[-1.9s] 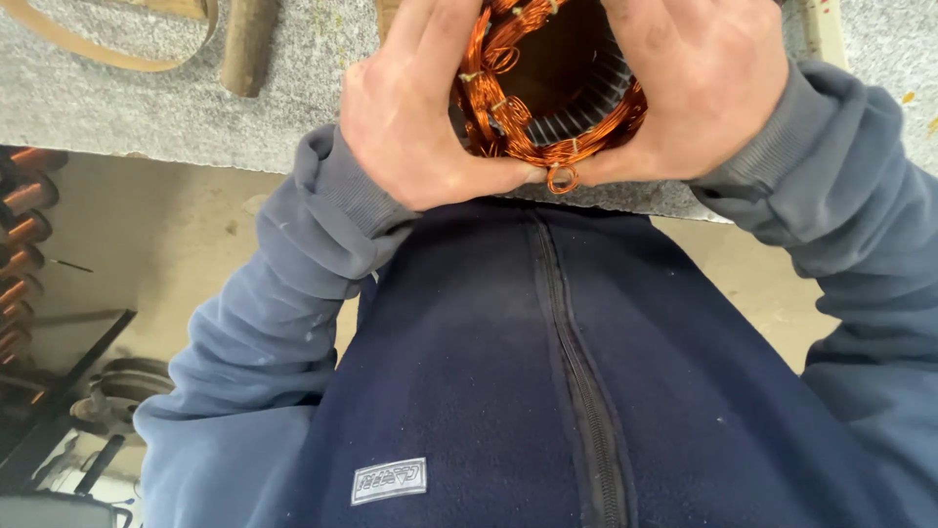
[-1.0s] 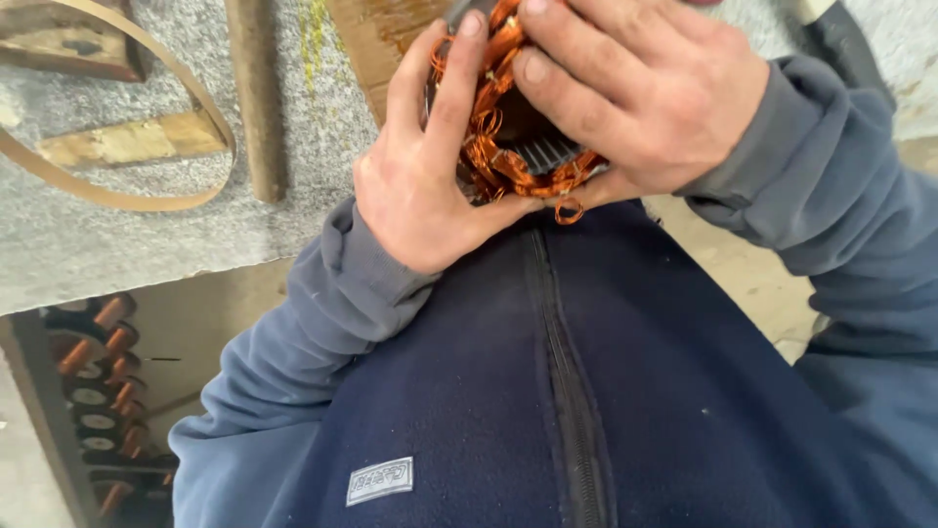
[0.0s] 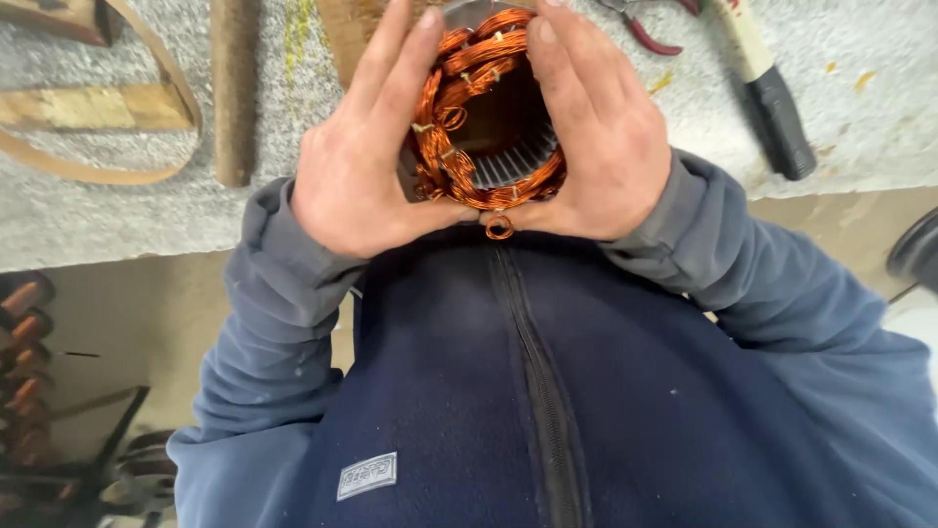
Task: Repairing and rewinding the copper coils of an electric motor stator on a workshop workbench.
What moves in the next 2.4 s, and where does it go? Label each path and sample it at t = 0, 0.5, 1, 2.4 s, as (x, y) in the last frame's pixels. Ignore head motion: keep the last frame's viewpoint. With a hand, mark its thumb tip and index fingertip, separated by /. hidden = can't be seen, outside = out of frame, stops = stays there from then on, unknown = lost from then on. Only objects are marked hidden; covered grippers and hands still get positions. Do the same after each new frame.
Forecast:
motor stator with copper coils: (488, 110) (508, 118) (494, 130) (502, 138)
left hand: (472, 209)/(423, 21) (501, 233)/(377, 125) (403, 201)/(382, 86) (466, 233)/(377, 101)
right hand: (490, 205)/(538, 35) (678, 95)/outside (671, 152)/(590, 4) (540, 230)/(630, 83)

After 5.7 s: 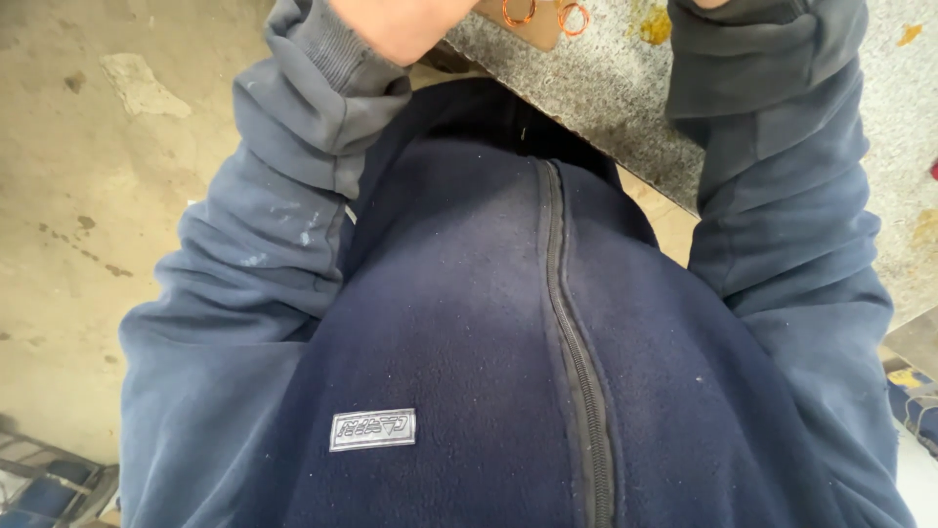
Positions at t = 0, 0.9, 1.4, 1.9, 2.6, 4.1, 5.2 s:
motor stator with copper coils: (539, 9) (556, 4) (569, 0) outside outside outside outside

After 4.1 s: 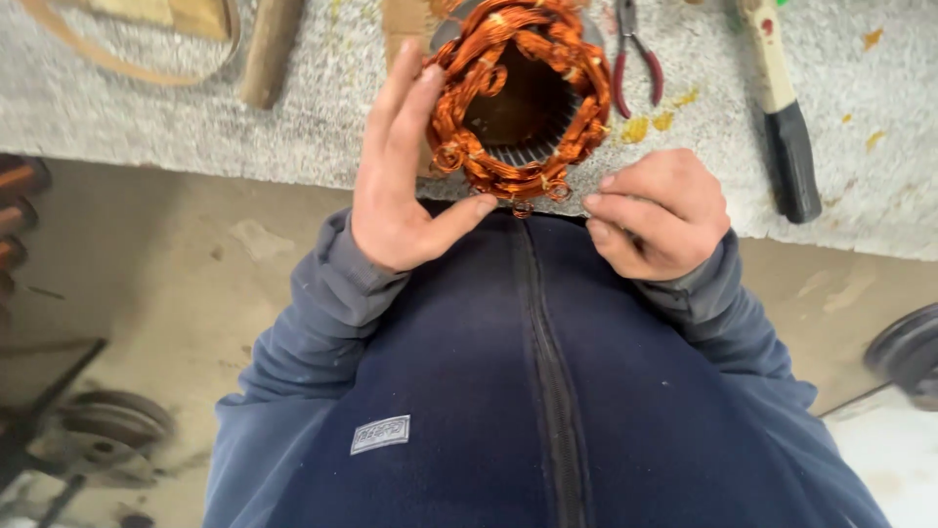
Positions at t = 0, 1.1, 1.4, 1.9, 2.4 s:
motor stator with copper coils: (517, 100) (487, 107) (490, 103) (519, 84) (519, 84)
left hand: (489, 193)/(426, 82) (497, 192)/(503, 136) (503, 206)/(497, 160) (466, 201)/(467, 156) (514, 251)/(533, 224)
right hand: (591, 206)/(595, 195) (556, 160)/(538, 149) (659, 86)/(661, 74) (879, 228)/(885, 219) outside

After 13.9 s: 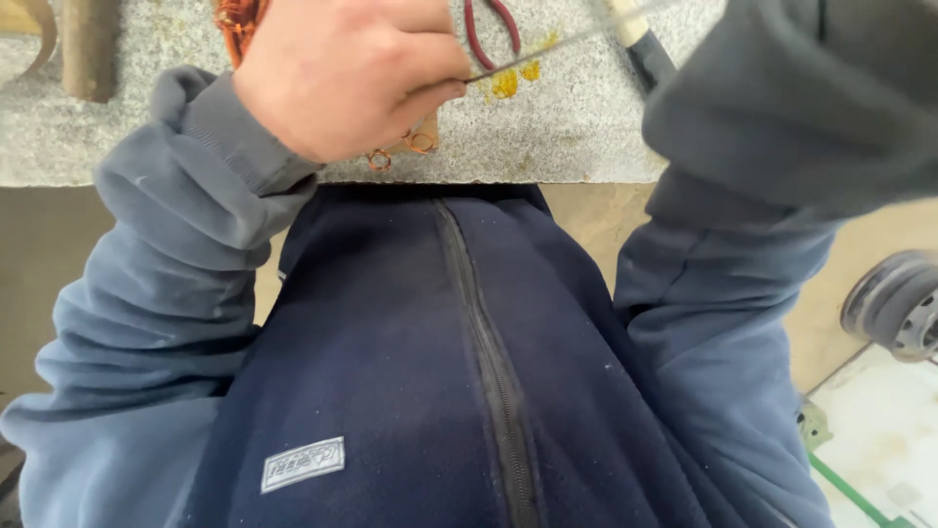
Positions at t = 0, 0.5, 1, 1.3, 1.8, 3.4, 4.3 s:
motor stator with copper coils: (293, 29) (374, 50) (284, 31) (239, 11) (247, 24) (356, 11) outside
long metal rod with loop handle: (557, 44) (632, 180) (469, 220) (462, 267) (386, 231) outside (606, 7)
left hand: (459, 90)/(464, 72) (378, 130)/(379, 112) (329, 149)/(314, 104) (323, 146)/(288, 96) (293, 139)/(289, 83) (375, 76)/outside (386, 76)/outside

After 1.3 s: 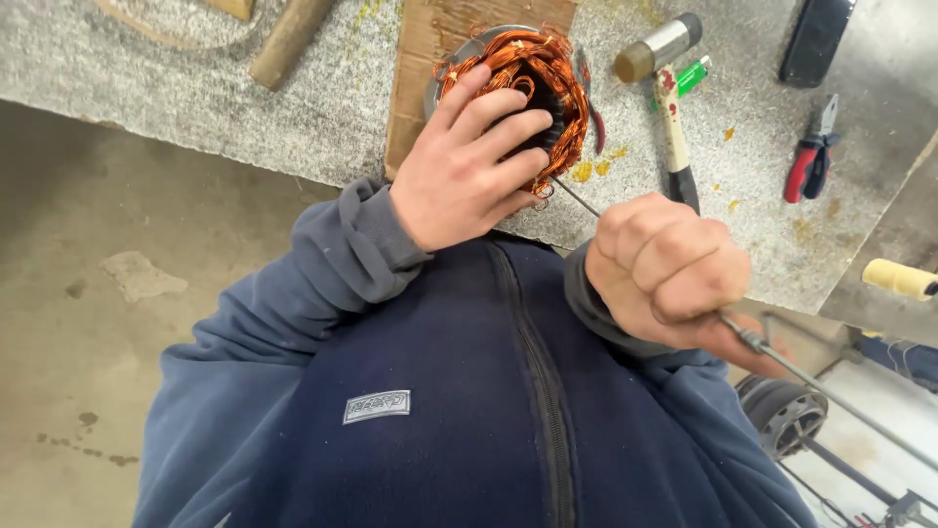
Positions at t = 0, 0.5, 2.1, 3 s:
motor stator with copper coils: (520, 103) (517, 110) (548, 113) (568, 110)
long metal rod with loop handle: (696, 290) (671, 259) (725, 139) (770, 165)
left hand: (529, 196)/(533, 160) (507, 186)/(531, 152) (541, 155)/(548, 77) (556, 158)/(591, 40)
right hand: (800, 372)/(662, 304) (747, 306)/(625, 269) (803, 149)/(670, 163) (851, 181)/(724, 183)

